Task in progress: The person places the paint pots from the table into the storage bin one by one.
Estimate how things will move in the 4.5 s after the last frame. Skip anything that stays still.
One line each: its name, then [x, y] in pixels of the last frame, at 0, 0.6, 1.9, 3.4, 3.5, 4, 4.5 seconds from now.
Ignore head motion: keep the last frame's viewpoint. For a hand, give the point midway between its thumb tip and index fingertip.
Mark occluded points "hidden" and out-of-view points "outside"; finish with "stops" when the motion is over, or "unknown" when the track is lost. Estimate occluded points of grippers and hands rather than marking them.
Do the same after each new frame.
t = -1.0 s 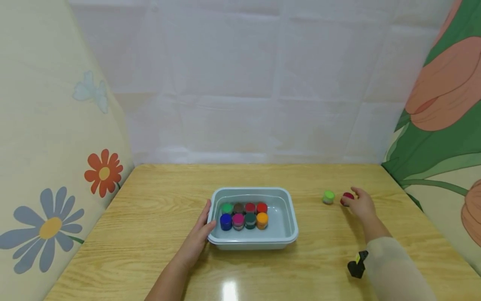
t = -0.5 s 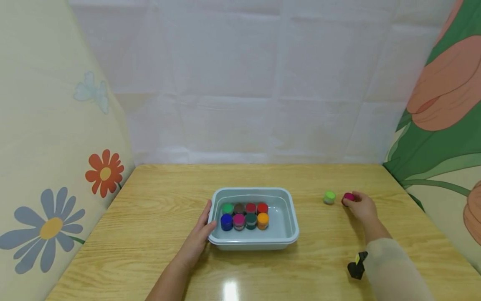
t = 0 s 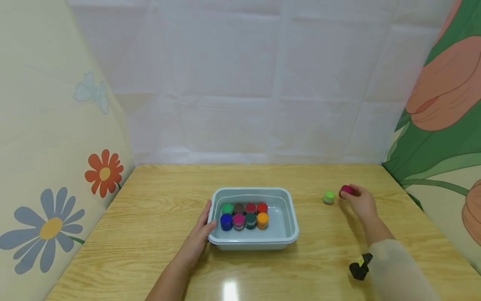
magenta paint pot: [346, 191] [326, 180] [249, 220] [243, 231] stops
right hand: [329, 187] [309, 175] [230, 218] [228, 225] [228, 224] [241, 205] [271, 187]

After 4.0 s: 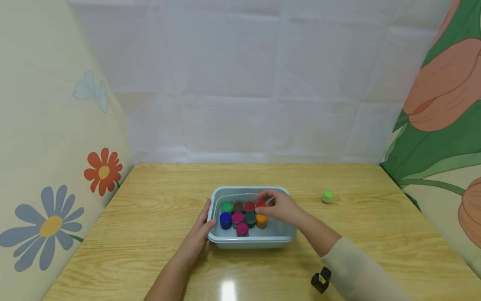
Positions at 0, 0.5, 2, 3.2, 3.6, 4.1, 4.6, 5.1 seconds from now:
lime green paint pot: [328, 196] [328, 196] [328, 195] [315, 187] [300, 188] [277, 199] [264, 210] [257, 220]
right hand: [241, 204] [270, 186] [312, 191] [296, 183] [281, 184] [258, 197] [245, 207] [239, 218]

